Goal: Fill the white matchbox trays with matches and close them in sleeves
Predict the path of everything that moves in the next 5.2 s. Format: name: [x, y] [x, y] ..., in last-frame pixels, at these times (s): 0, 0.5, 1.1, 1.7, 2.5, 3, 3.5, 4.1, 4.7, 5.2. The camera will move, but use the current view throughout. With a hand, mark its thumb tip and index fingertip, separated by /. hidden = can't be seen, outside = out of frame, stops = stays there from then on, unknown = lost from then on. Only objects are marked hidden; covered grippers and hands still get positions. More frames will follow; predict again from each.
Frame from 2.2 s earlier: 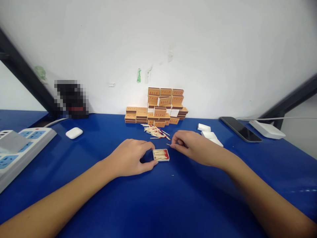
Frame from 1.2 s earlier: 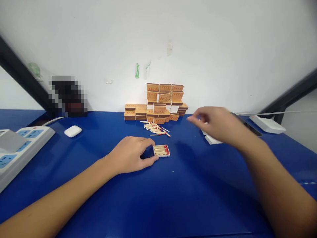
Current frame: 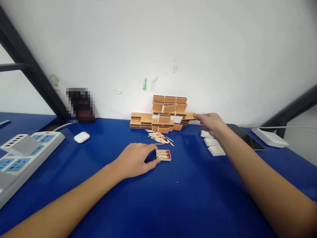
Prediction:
white matchbox tray full of matches: [163, 155] [165, 157] [170, 148] [170, 151] [170, 145] [171, 142] [173, 139] [174, 137] [169, 146] [168, 143]
orange matchbox sleeve: [190, 116] [161, 148] [155, 146] [156, 150] [157, 147] [158, 144] [160, 141] [162, 140] [165, 147] [165, 144]
left hand: [159, 160]/[157, 153] [161, 154]/[160, 142] [154, 153]/[155, 141] [156, 158]/[159, 145] [158, 155]/[160, 142] [158, 152]/[159, 139] [159, 148]/[158, 137] [161, 149]/[159, 134] [164, 154]/[164, 138] [164, 152]/[165, 136]
right hand: [192, 114]/[197, 118] [165, 143]/[168, 149] [173, 154]/[171, 149] [174, 156]/[168, 148] [172, 149]/[168, 142] [172, 143]/[169, 136] [173, 140]/[172, 134] [172, 143]/[169, 131] [172, 144]/[166, 132] [173, 145]/[176, 124]

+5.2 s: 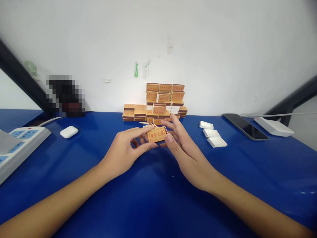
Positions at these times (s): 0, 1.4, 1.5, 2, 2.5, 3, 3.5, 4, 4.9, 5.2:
orange matchbox sleeve: [157, 135] [155, 134] [148, 128] [127, 108] [127, 111] stops
white matchbox tray: [217, 141] [217, 141] [217, 141] [217, 141] [217, 140] [195, 146] [158, 154] stops
small bunch of red-tipped matches: hidden hidden hidden hidden hidden hidden [164, 133] [164, 136] [152, 152] [154, 152]
left hand: [156, 144]/[157, 127] [153, 140]/[156, 126] [145, 131]/[146, 120] [125, 114]/[122, 105] [135, 130]/[133, 129] [146, 148]/[145, 145] [152, 160]/[152, 151] [152, 160]/[154, 148] [153, 161]/[152, 154] [154, 161]/[153, 152]

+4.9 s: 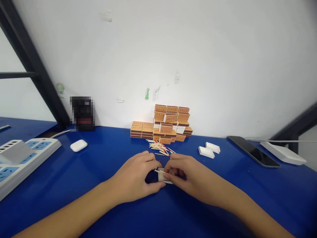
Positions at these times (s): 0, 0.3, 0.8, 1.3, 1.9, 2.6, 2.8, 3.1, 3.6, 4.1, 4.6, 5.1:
small bunch of red-tipped matches: [161, 172] [164, 172] [162, 175] [166, 177] [166, 179] [166, 180] [165, 179] [165, 179] hidden hidden hidden hidden
pair of red-tipped matches: hidden hidden hidden hidden [172, 153] [170, 163] [170, 162] [171, 159] [169, 176] [169, 177] hidden hidden
right hand: [167, 173]/[169, 180] [169, 173]/[170, 179] [164, 173]/[166, 178] [171, 175]/[170, 180] [169, 155]/[170, 155] [175, 162]/[178, 164] [172, 162]/[176, 165] [174, 160]/[178, 165] [171, 163]/[172, 169] [174, 156]/[176, 161] [175, 153]/[177, 155] [175, 157]/[177, 163]

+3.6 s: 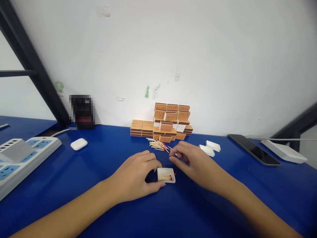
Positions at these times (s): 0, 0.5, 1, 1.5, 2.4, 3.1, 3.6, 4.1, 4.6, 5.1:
red-tipped match: hidden hidden [173, 151] [172, 157] [166, 170] hidden hidden hidden hidden hidden
pair of red-tipped matches: hidden hidden hidden hidden hidden [167, 151] [167, 161] [169, 161] [167, 170] [172, 162]
right hand: [171, 162]/[172, 168] [174, 155]/[176, 160] [175, 152]/[177, 154] [175, 155]/[177, 162] [171, 164]/[172, 171] [167, 150]/[169, 153] [172, 161]/[175, 167] [173, 161]/[175, 167] [171, 165]/[171, 170] [177, 162]/[180, 166]

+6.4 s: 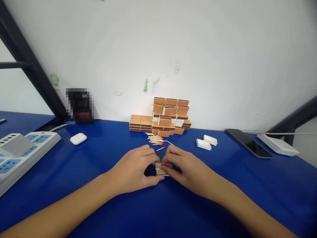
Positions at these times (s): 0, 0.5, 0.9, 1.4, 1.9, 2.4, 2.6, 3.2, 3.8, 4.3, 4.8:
white matchbox tray: [163, 169] [164, 169] [164, 170] [160, 169] [162, 173] [160, 168] [160, 167] [159, 166] [162, 169] [160, 163] [160, 159]
red-tipped match: [160, 149] [160, 149] [160, 149] [160, 149] [158, 157] [161, 151] [163, 152] [163, 168] hidden hidden hidden
red-tipped match: [169, 142] [169, 142] [169, 142] [169, 142] [169, 142] [169, 142] [169, 142] [169, 142] [169, 143] [168, 150] [164, 156]
left hand: [162, 176]/[158, 169] [163, 176]/[158, 168] [163, 177]/[158, 169] [158, 176]/[155, 168] [158, 183]/[154, 172] [159, 177]/[155, 167] [158, 175]/[154, 166] [158, 174]/[153, 165] [161, 177]/[158, 166] [159, 170]/[155, 163] [157, 166]/[154, 160]
right hand: [166, 166]/[165, 169] [169, 168]/[171, 172] [164, 168]/[164, 171] [166, 168]/[164, 171] [160, 153]/[160, 157] [164, 149]/[164, 152] [166, 150]/[166, 155] [171, 166]/[171, 170] [173, 143]/[175, 142] [172, 147]/[173, 152] [168, 151]/[167, 161]

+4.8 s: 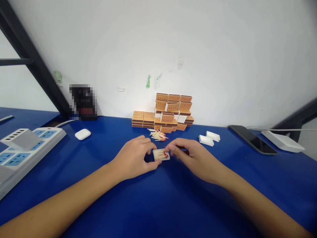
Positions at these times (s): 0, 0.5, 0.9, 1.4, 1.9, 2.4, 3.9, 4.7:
red-tipped match: [166, 151] [164, 156] [169, 158] [169, 160] [168, 160] hidden hidden hidden
red-tipped match: hidden hidden hidden [160, 137] [169, 143] [160, 151] [160, 158] hidden
left hand: [159, 162]/[156, 155] [160, 164]/[156, 159] [161, 167]/[157, 160] [162, 168]/[159, 160] [161, 166]/[157, 159] stops
right hand: [170, 146]/[168, 156] [164, 153]/[161, 158] [168, 145]/[166, 149] [162, 138]/[163, 140] [174, 144]/[176, 147] [167, 154]/[167, 157] [164, 160]/[168, 164] [175, 134]/[177, 139]

